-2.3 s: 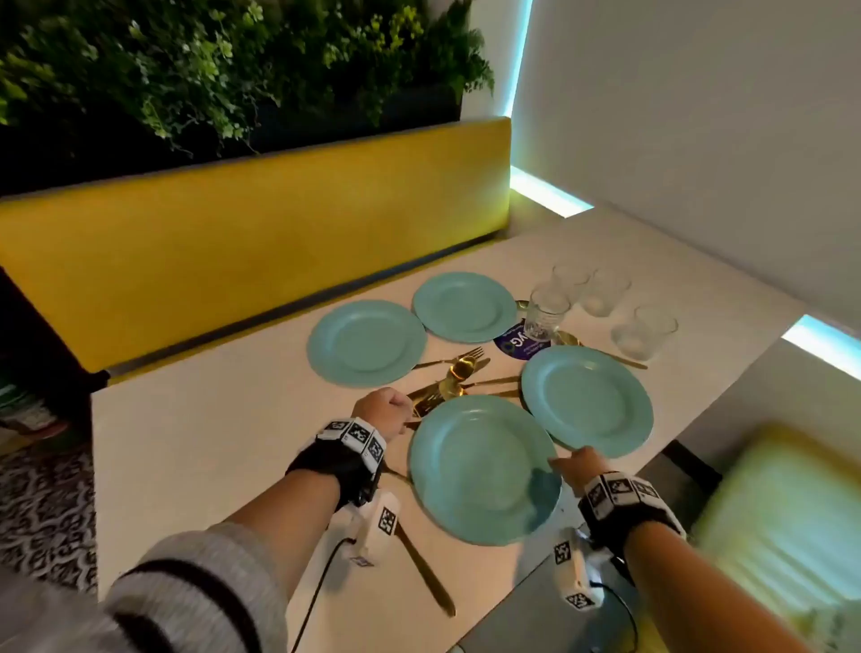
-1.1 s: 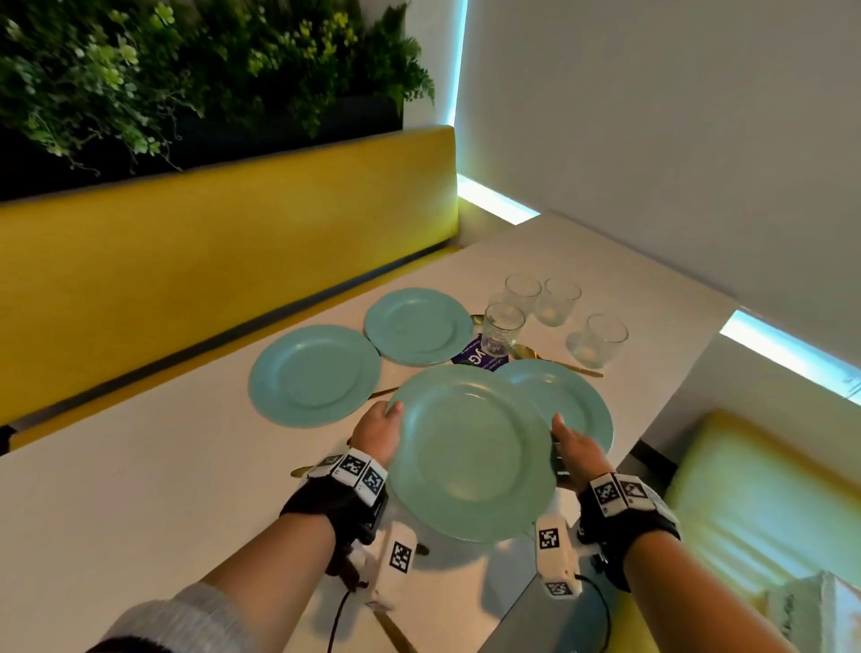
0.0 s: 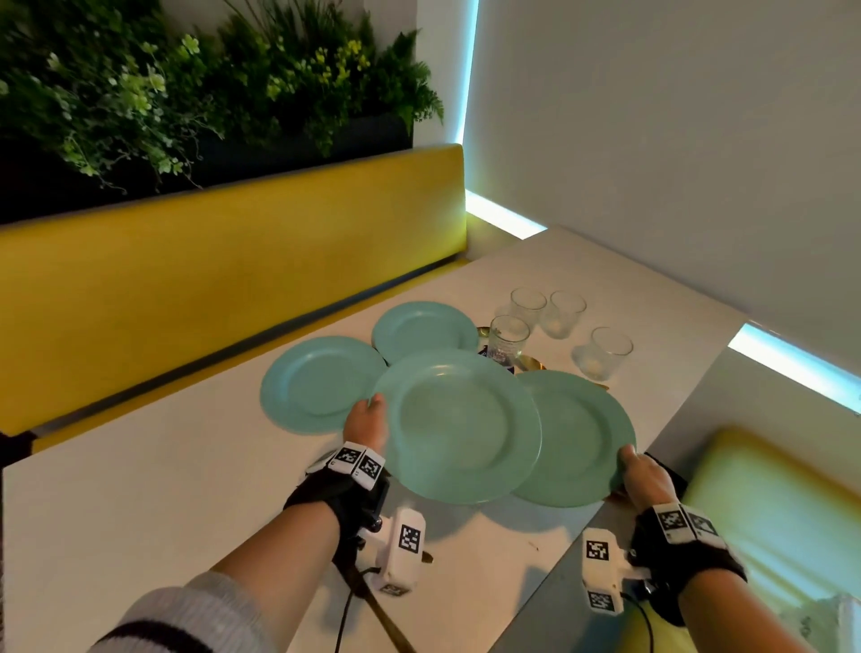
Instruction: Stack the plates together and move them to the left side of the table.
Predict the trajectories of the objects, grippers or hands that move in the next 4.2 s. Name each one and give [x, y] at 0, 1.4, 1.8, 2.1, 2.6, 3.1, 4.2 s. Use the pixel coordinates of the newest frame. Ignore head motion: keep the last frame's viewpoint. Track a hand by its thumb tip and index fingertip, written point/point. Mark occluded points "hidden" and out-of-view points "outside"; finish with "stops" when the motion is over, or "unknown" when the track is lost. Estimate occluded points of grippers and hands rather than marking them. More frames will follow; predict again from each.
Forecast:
teal plate: [456, 425] [362, 355] [373, 347] [379, 358] [390, 378] [396, 382] [385, 357]
teal plate: [425, 333] [432, 333] [442, 334] [450, 334] hidden hidden hidden
teal plate: [323, 384] [323, 384] [323, 384] [323, 384] [323, 384] [323, 384] [299, 377]
left hand: [375, 397]/[376, 404] [298, 347]/[288, 339] [309, 339]/[301, 332] unknown
right hand: [622, 447]/[607, 456] [460, 349]/[463, 348] [465, 347]/[468, 353] [470, 344]/[465, 350] [464, 372]/[449, 377] [447, 360]/[442, 368] [438, 331]/[436, 339]

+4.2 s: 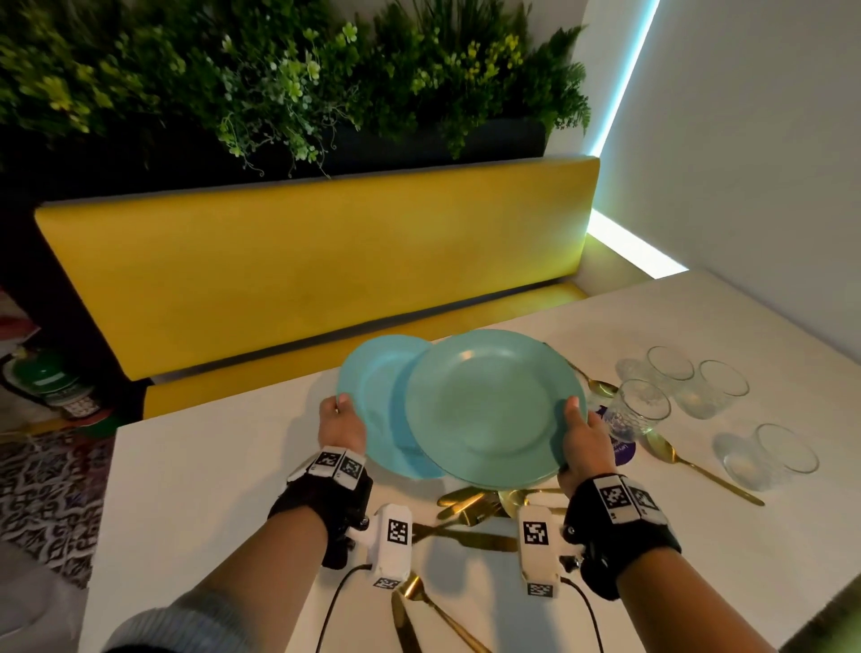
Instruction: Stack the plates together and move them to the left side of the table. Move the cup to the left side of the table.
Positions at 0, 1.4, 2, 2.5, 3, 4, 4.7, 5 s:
teal plate: [495, 408] [307, 505] [280, 522] [273, 512] [262, 473] [251, 462] [238, 461] [238, 461]
left hand: [338, 397]/[342, 402] [182, 488]/[185, 504] [174, 517]/[165, 543] [148, 538]/[139, 549] [149, 511]/[123, 516] [178, 486]/[141, 479] [501, 475]/[486, 447] [568, 432]/[548, 412]
right hand: [567, 396]/[558, 401] [355, 503]/[348, 501] [305, 509]/[316, 509] [308, 497]/[309, 499] [291, 456]/[334, 441] [334, 473]/[349, 455] [650, 554]/[637, 542] [647, 474]/[673, 465]

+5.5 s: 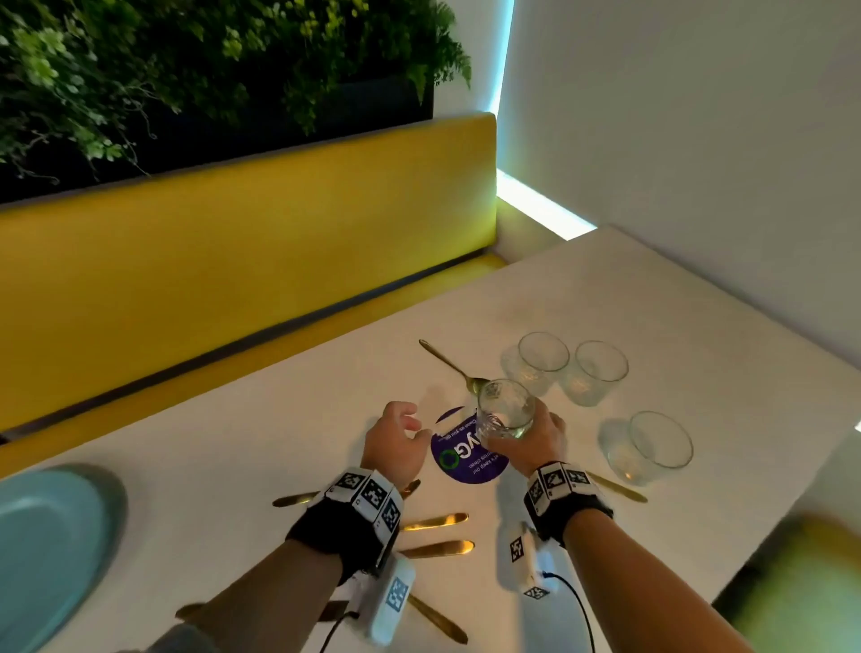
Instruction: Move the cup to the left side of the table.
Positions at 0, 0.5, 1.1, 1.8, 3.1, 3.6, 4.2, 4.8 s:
clear drinking glass: [504, 411] [485, 413] [519, 415] [497, 422] outside outside outside outside
clear drinking glass: [652, 447] [652, 447] [652, 447] [651, 444] outside outside outside outside
left hand: [426, 426]/[412, 405] [490, 462]/[453, 397] [537, 454]/[500, 405] [523, 457]/[485, 420] outside outside outside outside
right hand: [483, 437]/[526, 399] [464, 439]/[492, 404] [572, 415]/[604, 381] [610, 465]/[659, 442] outside outside outside outside

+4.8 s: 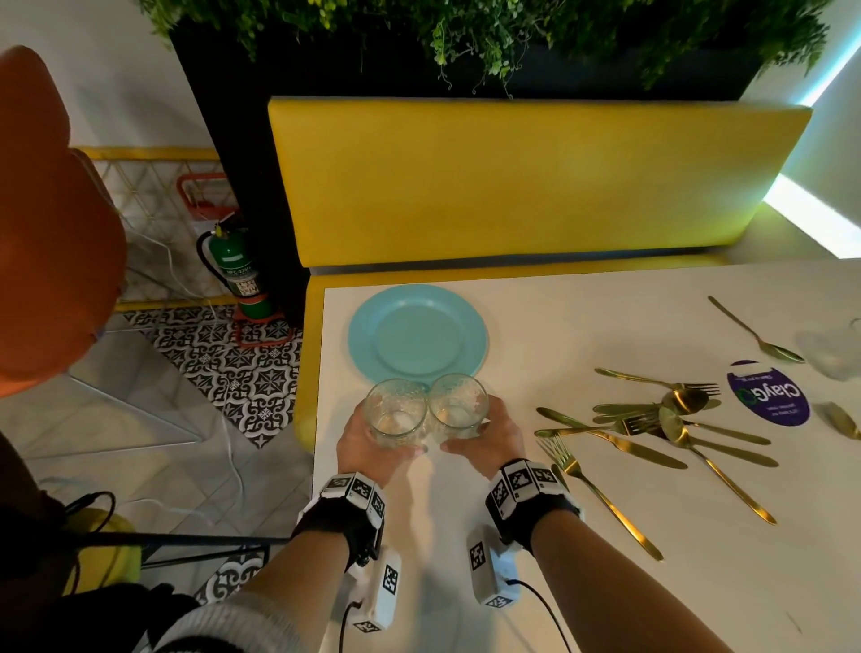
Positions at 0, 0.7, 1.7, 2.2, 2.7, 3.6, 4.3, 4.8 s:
clear drinking glass: [841, 349] [841, 349] [841, 349] [848, 349] [840, 348] [783, 395] [450, 477] [408, 485]
clear drinking glass: outside outside outside outside outside outside [546, 495] [481, 492]
left hand: [416, 447]/[375, 401] [473, 423]/[369, 341] [860, 367]/[802, 329] outside/[817, 330] outside/[823, 332] [826, 445]/[776, 379] [475, 533]/[432, 461] [432, 529]/[385, 468]
right hand: [445, 445]/[475, 401] [495, 429]/[536, 385] outside outside outside [846, 468]/outside [516, 530]/[559, 483] [460, 528]/[500, 478]

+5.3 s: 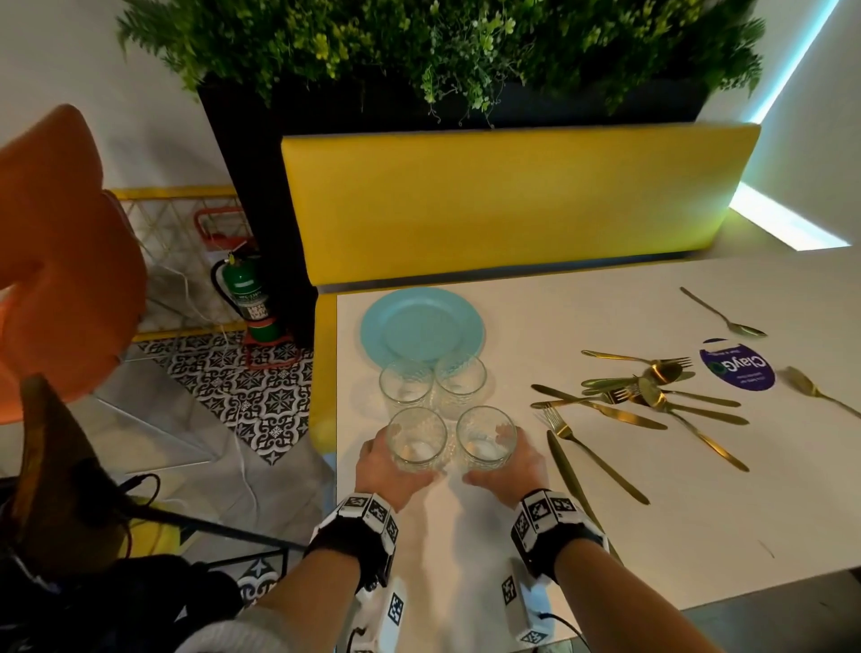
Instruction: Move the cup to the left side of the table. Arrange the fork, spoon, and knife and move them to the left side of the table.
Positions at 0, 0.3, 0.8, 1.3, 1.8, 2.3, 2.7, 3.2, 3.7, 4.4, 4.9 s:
clear drinking glass: [486, 439] [483, 431] [481, 428] [472, 418] stops
gold fork: [593, 455] [593, 455] [593, 455] [593, 455] [614, 444] [652, 424] [663, 350] [652, 345] [654, 350] [579, 332] [565, 328]
gold spoon: [685, 423] [685, 423] [685, 423] [685, 423] [685, 423] [685, 423] [682, 421] [679, 418] [678, 395] [552, 358] [543, 358]
left hand: [439, 472]/[394, 424] [438, 471]/[393, 421] [451, 467]/[380, 412] [484, 358]/[480, 345] [579, 369]/[575, 363] [597, 343]/[575, 332] [640, 361]/[644, 376] [615, 354]/[626, 365] [627, 368]/[631, 374] [558, 347]/[566, 360] [552, 346]/[556, 360]
right hand: [463, 473]/[504, 430] [469, 468]/[500, 424] [480, 470]/[501, 419] [575, 429]/[579, 414] [587, 456]/[596, 446] [615, 426]/[611, 432] [624, 378]/[622, 385] [687, 421]/[686, 422] [673, 396]/[676, 401] [604, 408]/[604, 419] [570, 398]/[577, 405]

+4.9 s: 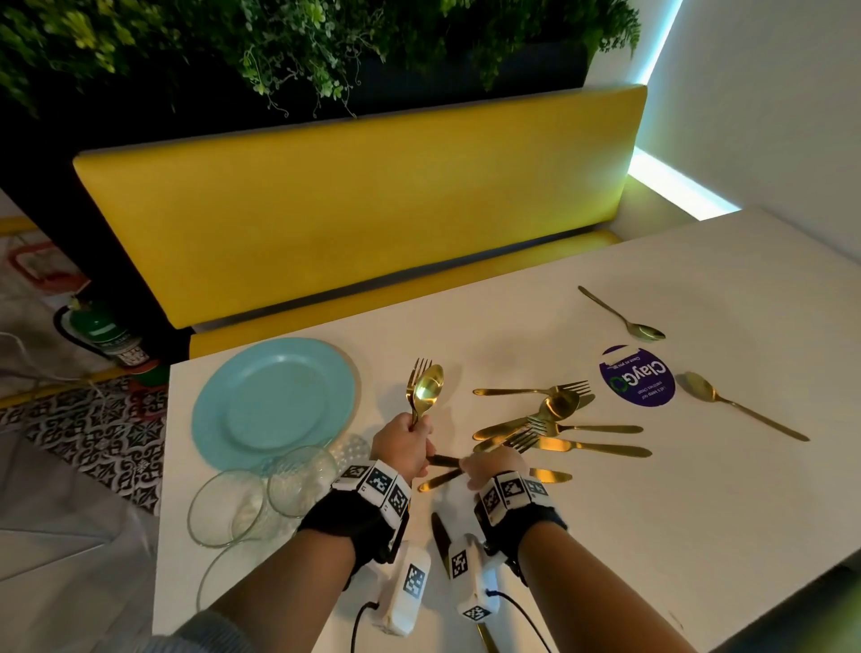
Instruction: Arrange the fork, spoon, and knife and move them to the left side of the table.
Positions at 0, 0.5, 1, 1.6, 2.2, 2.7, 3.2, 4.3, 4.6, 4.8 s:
gold fork: [410, 423] [427, 434] [472, 445] [475, 418] [470, 420] [478, 416] [461, 430] [432, 420] [454, 417] [456, 423]
gold spoon: [414, 428] [431, 436] [477, 447] [481, 419] hidden hidden hidden hidden hidden hidden
gold fork: [484, 459] [498, 476] [480, 445] [484, 416] hidden hidden hidden hidden hidden hidden
gold fork: [581, 427] [581, 427] [581, 427] [583, 427] [580, 418] [494, 417] [473, 433] hidden hidden hidden
gold spoon: [530, 421] [530, 421] [530, 421] [530, 421] [530, 421] [530, 421] [530, 421] [522, 413] [478, 410] [464, 422]
left hand: [424, 412]/[430, 427] [444, 424]/[446, 433] [491, 420]/[497, 452] [489, 408]/[493, 420] [484, 411]/[490, 417] [488, 401]/[496, 415] [475, 410]/[481, 431] [445, 413]/[451, 419] [463, 398]/[469, 413] [464, 399]/[475, 418]
right hand: [460, 459]/[468, 468] [481, 481]/[485, 490] [483, 448]/[482, 467] [574, 419]/[571, 419] [585, 418]/[582, 415] [492, 416]/[492, 418] [481, 433]/[483, 432] [521, 404]/[524, 420] [477, 400]/[484, 411] [467, 410]/[473, 422]

